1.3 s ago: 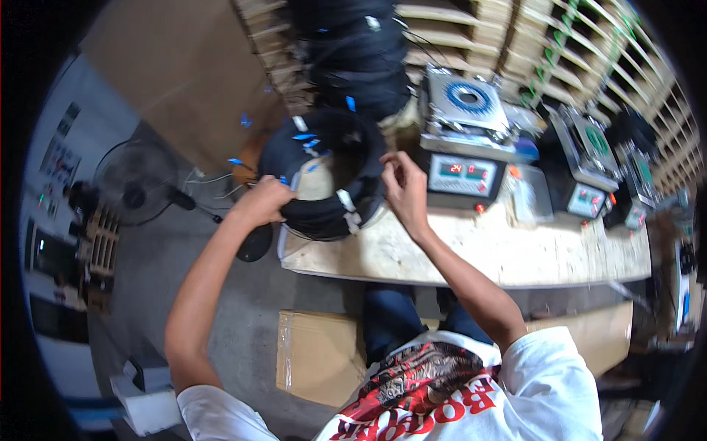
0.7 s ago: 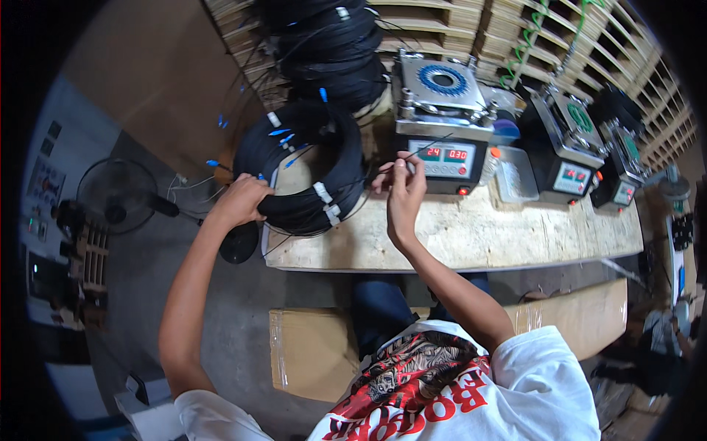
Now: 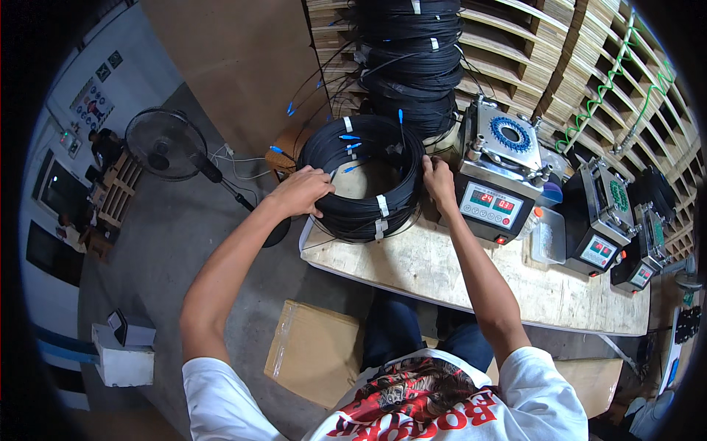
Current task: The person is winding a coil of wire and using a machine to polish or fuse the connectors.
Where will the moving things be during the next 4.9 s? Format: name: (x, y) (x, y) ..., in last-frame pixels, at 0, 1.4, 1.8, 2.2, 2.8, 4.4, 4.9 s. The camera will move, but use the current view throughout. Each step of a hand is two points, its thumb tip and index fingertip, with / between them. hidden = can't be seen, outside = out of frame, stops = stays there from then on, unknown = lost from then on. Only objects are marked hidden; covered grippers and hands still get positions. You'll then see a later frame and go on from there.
black cable coil with white tape: (658, 185) (658, 185) (658, 185) (658, 185) (658, 185) (670, 161) (690, 183)
left hand: (319, 218)/(330, 193) (360, 214)/(360, 189) (417, 181)/(414, 179) (546, 235)/(547, 231) (648, 181)/(643, 183) (680, 146)/(673, 144) unknown
right hand: (425, 156)/(432, 160) (429, 147)/(425, 170) (443, 160)/(444, 173) (586, 212)/(575, 212) (668, 225)/(661, 227) (682, 213)/(683, 206) (691, 204)/(683, 196)

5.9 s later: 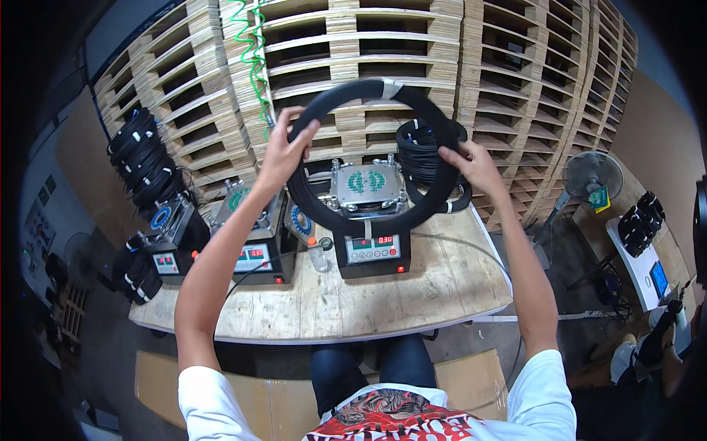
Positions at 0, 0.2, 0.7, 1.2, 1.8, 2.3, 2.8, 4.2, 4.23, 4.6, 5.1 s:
black cable coil with white tape: (373, 158) (369, 211) (372, 223) stops
cable ends with blue connectors: hidden hidden hidden hidden (459, 400) (417, 348) (371, 287) (354, 144) (355, 150) (373, 174) (362, 162)
left hand: (317, 124)/(310, 118) (319, 177)/(316, 171) (321, 194)/(321, 195) (324, 202)/(324, 197) (329, 282)/(327, 274) (336, 300)/(338, 292) (304, 297)/(300, 299) (342, 151)/(338, 151) (341, 153)/(338, 153) (331, 176)/(332, 163) (356, 162)/(354, 144)
right hand: (440, 150)/(442, 153) (427, 194)/(432, 195) (419, 200)/(420, 188) (415, 204)/(418, 194) (434, 267)/(429, 260) (426, 283)/(415, 282) (451, 275)/(441, 280) (378, 143)/(371, 141) (378, 141)/(372, 138) (451, 125)/(437, 118) (374, 141)/(366, 139)

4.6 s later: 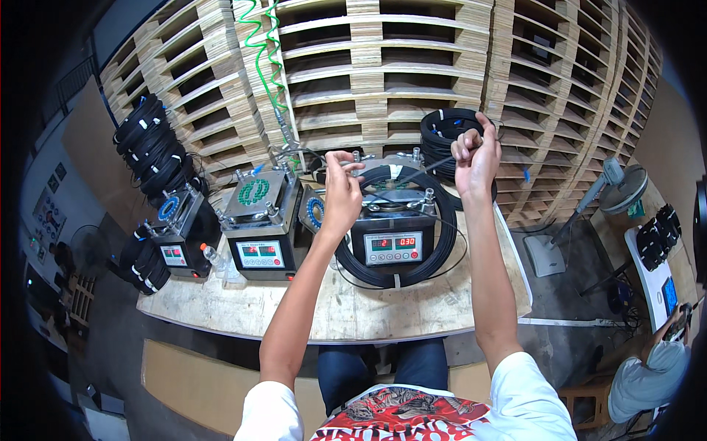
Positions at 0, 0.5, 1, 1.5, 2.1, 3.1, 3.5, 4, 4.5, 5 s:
cable ends with blue connectors: (403, 176) (392, 162) (389, 173) (378, 161) (377, 138) (401, 174) (418, 170) (412, 175) (409, 200) (408, 210)
left hand: (353, 172)/(354, 157) (382, 159)/(380, 138) (316, 173)/(295, 169) (342, 160)/(299, 137) (378, 153)/(344, 124) (413, 224)/(399, 231) (410, 235)/(400, 238) (390, 195)/(393, 191) (401, 200)/(404, 194) (401, 200)/(402, 205)
right hand: (488, 124)/(473, 115) (403, 136)/(394, 133) (399, 163)/(398, 155) (393, 179)/(394, 176) (381, 203)/(387, 208) (410, 173)/(393, 170) (416, 176)/(400, 178) (417, 181)/(402, 184) (407, 208)/(393, 208) (405, 216)/(395, 217)

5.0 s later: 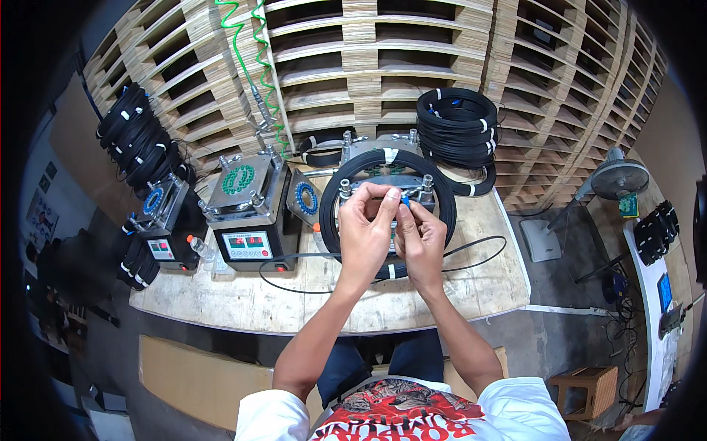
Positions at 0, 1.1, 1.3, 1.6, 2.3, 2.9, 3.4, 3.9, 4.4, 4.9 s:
cable ends with blue connectors: (403, 201) (404, 214) (407, 213) (439, 185) (445, 154) (433, 130) (435, 112) (413, 101) (372, 112) (382, 137)
left hand: (396, 191)/(397, 196) (392, 180)/(387, 190) (389, 185)/(388, 194) (285, 176)/(292, 183) (218, 254)/(217, 254) (225, 170)/(225, 161) (414, 138)/(407, 127) (404, 100)/(406, 102) (321, 114)/(320, 120) (367, 138)/(365, 136)
right hand: (400, 208)/(388, 209) (404, 217)/(396, 222) (407, 219)/(394, 225) (437, 193)/(422, 196) (444, 162)/(429, 162) (431, 133)/(413, 135) (435, 110)/(418, 112) (417, 107)/(401, 111) (425, 109)/(427, 110) (398, 141)/(397, 135)

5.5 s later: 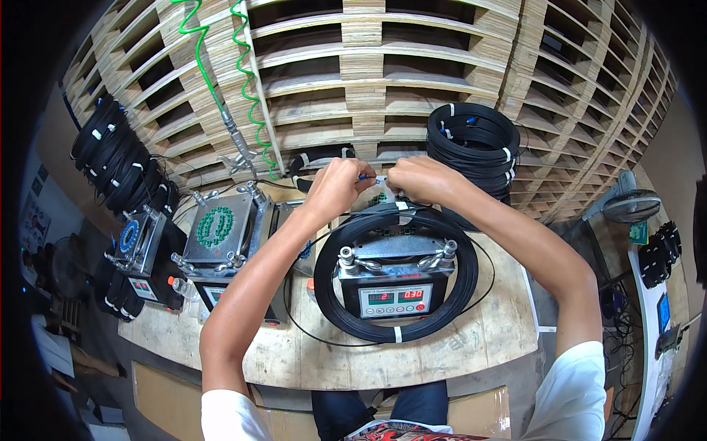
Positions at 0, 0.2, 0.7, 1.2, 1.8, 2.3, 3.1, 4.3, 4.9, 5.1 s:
cable ends with blue connectors: (379, 178) (385, 183) (389, 189) (398, 188) (398, 189) (393, 192) stops
left hand: (372, 181)/(370, 176) (369, 183)/(371, 176) (375, 190)/(379, 182) (375, 188)/(376, 184) (374, 195)/(377, 188) (385, 180)/(374, 184) (377, 182)/(369, 187) (375, 166)/(380, 163) (343, 160)/(348, 166) (334, 159)/(341, 168)
right hand: (411, 190)/(400, 188) (412, 188)/(403, 185) (401, 199)/(402, 189) (402, 194)/(402, 187) (406, 192)/(402, 186) (394, 180)/(403, 185) (394, 171)/(414, 166) (430, 165)/(420, 157) (420, 186)/(426, 147) (418, 185)/(427, 148)

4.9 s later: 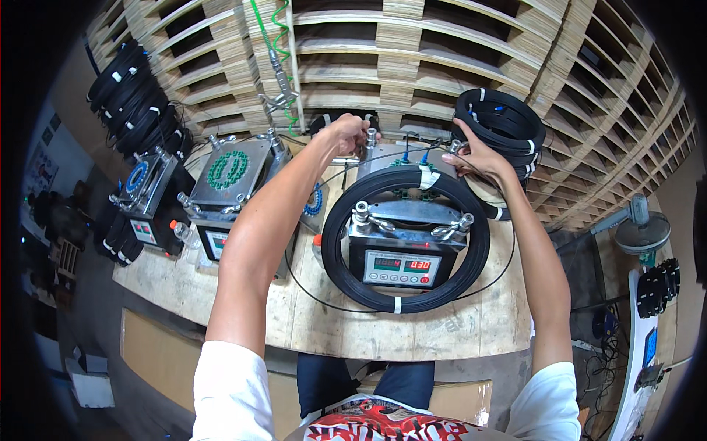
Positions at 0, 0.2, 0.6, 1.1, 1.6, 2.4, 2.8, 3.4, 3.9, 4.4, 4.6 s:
left hand: (368, 123)/(372, 130) (360, 121)/(365, 130) (361, 121)/(360, 120) (360, 132)/(366, 108) (364, 122)/(360, 135) (379, 204)/(379, 188) (383, 230)/(372, 219) (356, 216)/(350, 211) (346, 224)/(331, 217) (350, 233)/(336, 223) (345, 218)/(342, 216)
right hand: (442, 159)/(453, 124) (441, 158)/(453, 125) (443, 157)/(459, 125) (445, 156)/(462, 125) (443, 157)/(458, 128) (514, 153)/(509, 140) (471, 224)/(468, 205) (466, 226)/(467, 205) (466, 225)/(468, 204) (465, 227)/(467, 203) (445, 243)/(442, 216)

